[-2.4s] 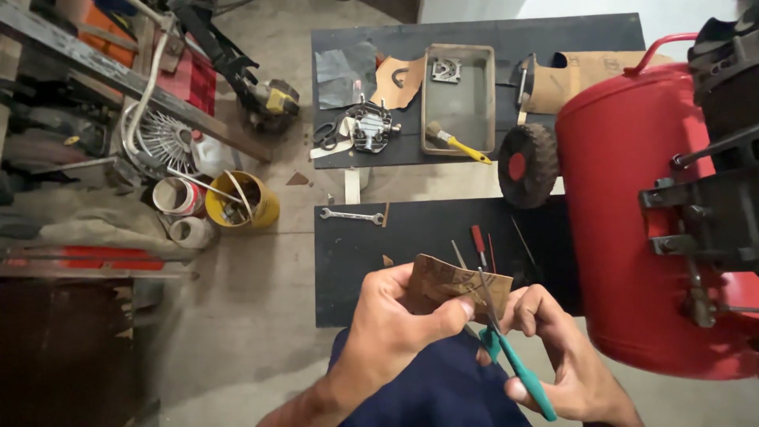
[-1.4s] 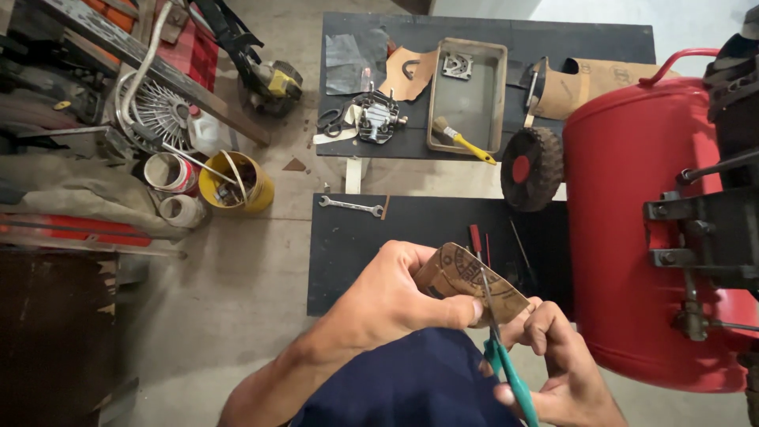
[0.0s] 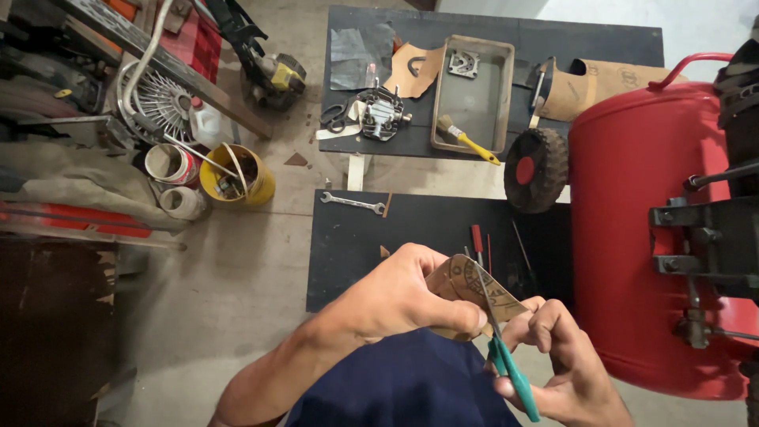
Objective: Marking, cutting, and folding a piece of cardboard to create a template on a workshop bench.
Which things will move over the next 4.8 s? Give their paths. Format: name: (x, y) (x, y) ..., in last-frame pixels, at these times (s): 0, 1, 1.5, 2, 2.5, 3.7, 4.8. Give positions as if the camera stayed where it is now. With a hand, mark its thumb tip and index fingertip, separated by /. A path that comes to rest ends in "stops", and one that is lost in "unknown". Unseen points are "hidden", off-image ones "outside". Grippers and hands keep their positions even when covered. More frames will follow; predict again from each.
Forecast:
brown cardboard template piece: (474, 292) (450, 282) (453, 263) (468, 256) (457, 266) (459, 251) (444, 258)
green-handled scissors: (497, 339) (500, 299) (450, 238) (545, 231) stops
left hand: (481, 323)/(474, 318) (453, 300)/(458, 294) (473, 287)/(468, 275) (469, 264)/(477, 259) (464, 267)/(462, 265) (450, 266)/(452, 251) (449, 265)/(446, 254)
right hand: (497, 383)/(549, 353) (489, 324)/(502, 307) (463, 285)/(461, 281) (492, 282)/(478, 274) (461, 281)/(465, 295) (487, 256)/(488, 230) (472, 263)/(475, 237)

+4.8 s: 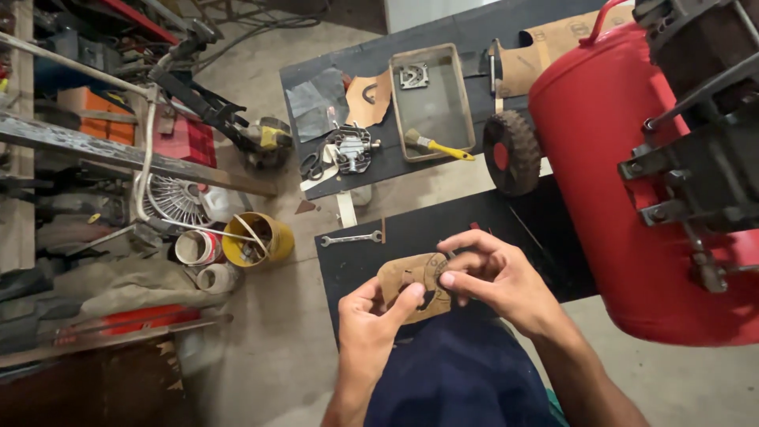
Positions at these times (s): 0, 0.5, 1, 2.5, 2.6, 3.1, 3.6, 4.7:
brown cardboard template piece: (415, 282) (414, 288) (376, 292) (422, 318) (415, 310) (371, 311) (369, 307) (396, 302)
green-handled scissors: (438, 258) (438, 258) (438, 258) (438, 258) (438, 258) (438, 258) (445, 279) (438, 375)
left hand: (420, 288)/(418, 277) (419, 286)/(414, 278) (379, 297)/(374, 283) (430, 310)/(431, 299) (429, 310)/(424, 295) (380, 313)/(377, 320) (370, 308)/(370, 312) (404, 316)/(387, 336)
right hand: (441, 280)/(440, 253) (439, 283)/(443, 264) (474, 284)/(478, 269) (445, 297)/(449, 304) (440, 286)/(437, 283) (484, 284)/(487, 269) (478, 290)/(485, 267) (501, 406)/(472, 359)

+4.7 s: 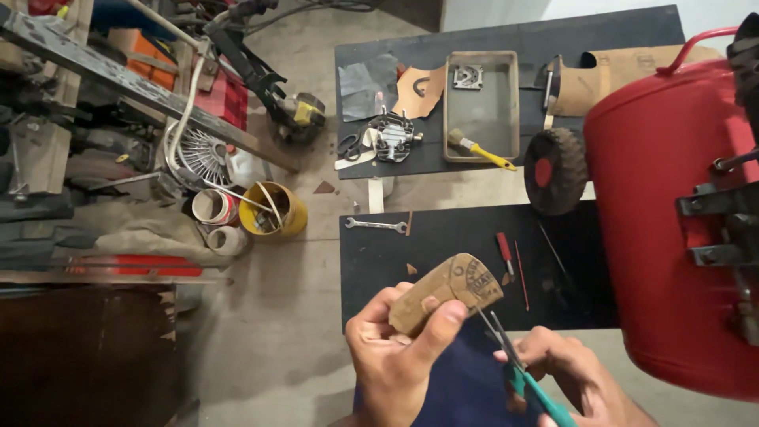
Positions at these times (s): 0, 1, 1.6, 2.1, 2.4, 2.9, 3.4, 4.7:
brown cardboard template piece: (448, 292) (476, 314) (480, 318) (483, 325) stops
green-handled scissors: (515, 365) (514, 359) (510, 360) (512, 363) (507, 366) (502, 364) (494, 367) (479, 395)
left hand: (456, 306)/(433, 323) (482, 333)/(458, 335) (494, 336)/(475, 343) (494, 345)/(470, 345) (496, 343)/(465, 350) (491, 339)/(453, 348) (494, 340)/(454, 343) (480, 350)/(457, 341)
right hand: (541, 413)/(507, 363) (543, 418)/(501, 359) (545, 417)/(496, 358) (545, 426)/(497, 347) (545, 424)/(503, 358) outside/(510, 374) (544, 417)/(511, 377) outside/(511, 394)

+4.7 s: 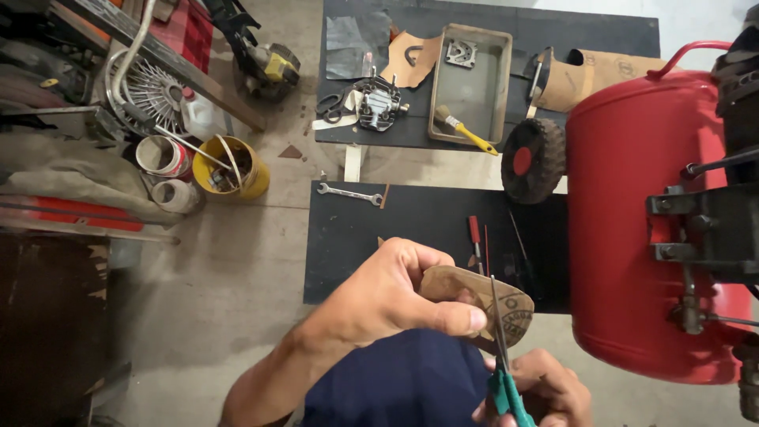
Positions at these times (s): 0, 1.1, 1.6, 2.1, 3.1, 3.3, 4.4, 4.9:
brown cardboard template piece: (480, 302) (489, 318) (491, 319) (492, 312) (484, 311) (492, 315) (505, 318) (506, 317)
green-handled scissors: (502, 370) (506, 368) (506, 367) (508, 361) (503, 368) (510, 367) (529, 354) (528, 355)
left hand: (480, 325)/(455, 314) (486, 346)/(495, 334) (486, 345)/(492, 335) (493, 343)/(514, 326) (479, 333)/(486, 336) (491, 344)/(516, 319) (518, 341)/(479, 349) (520, 341)/(486, 346)
right hand: (546, 414)/(489, 370) outside/(489, 376) (508, 420)/(488, 316) (512, 422)/(494, 370) (531, 405)/(507, 371) (503, 413)/(506, 370) (495, 385)/(492, 320) (497, 381)/(489, 331)

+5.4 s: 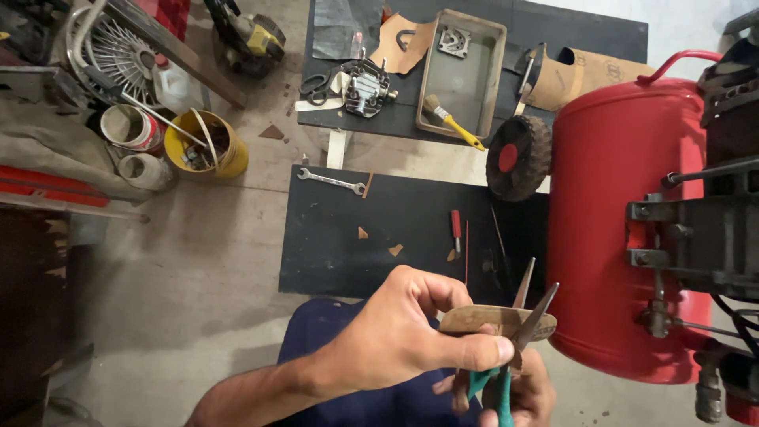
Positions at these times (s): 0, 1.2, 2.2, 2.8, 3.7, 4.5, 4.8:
brown cardboard template piece: (497, 323) (421, 235) (451, 230) (454, 270) (482, 270) (446, 272) (446, 273)
green-handled scissors: (508, 357) (480, 285) (595, 249) stops
left hand: (508, 350)/(473, 353) (431, 251)/(427, 216) (436, 260)/(439, 247) (441, 274)/(447, 272) (447, 287)/(444, 281) (454, 279)/(454, 272) (457, 286)/(431, 296)
right hand: (483, 411)/(486, 325) (473, 302)/(485, 300) (456, 262)/(459, 248) (457, 278)/(448, 285) (457, 308)/(459, 299) (470, 287)/(459, 274) (468, 284)/(482, 266)

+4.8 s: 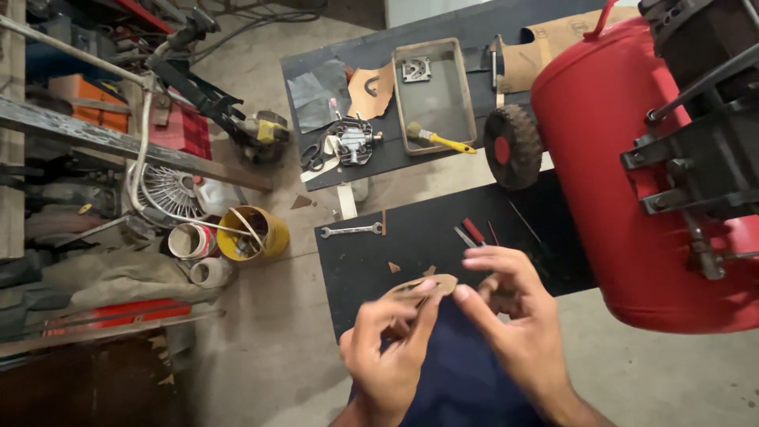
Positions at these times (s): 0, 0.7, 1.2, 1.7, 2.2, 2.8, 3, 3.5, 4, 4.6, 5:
brown cardboard template piece: (422, 289) (457, 273) (478, 283) (465, 287) (468, 292) (462, 276) (460, 275) (458, 279) (462, 277) (429, 248) (421, 264)
left hand: (436, 298)/(414, 314) (412, 326)/(410, 333) (448, 305)/(449, 308) (434, 294)/(435, 285) (442, 291)/(438, 293) (432, 279)/(431, 275) (430, 284)/(430, 274) (436, 287)/(436, 283) (441, 286)/(439, 281) (410, 271)/(410, 264) (403, 281)/(396, 283)
right hand: (461, 291)/(467, 270) (476, 285)/(487, 251) (468, 297)/(473, 256) (471, 306)/(491, 254) (455, 300)/(490, 272) (445, 283)/(469, 264) (449, 282)/(461, 254) (453, 276)/(442, 271) (453, 280)/(438, 273) (484, 272)/(488, 256) (498, 285)/(501, 260)

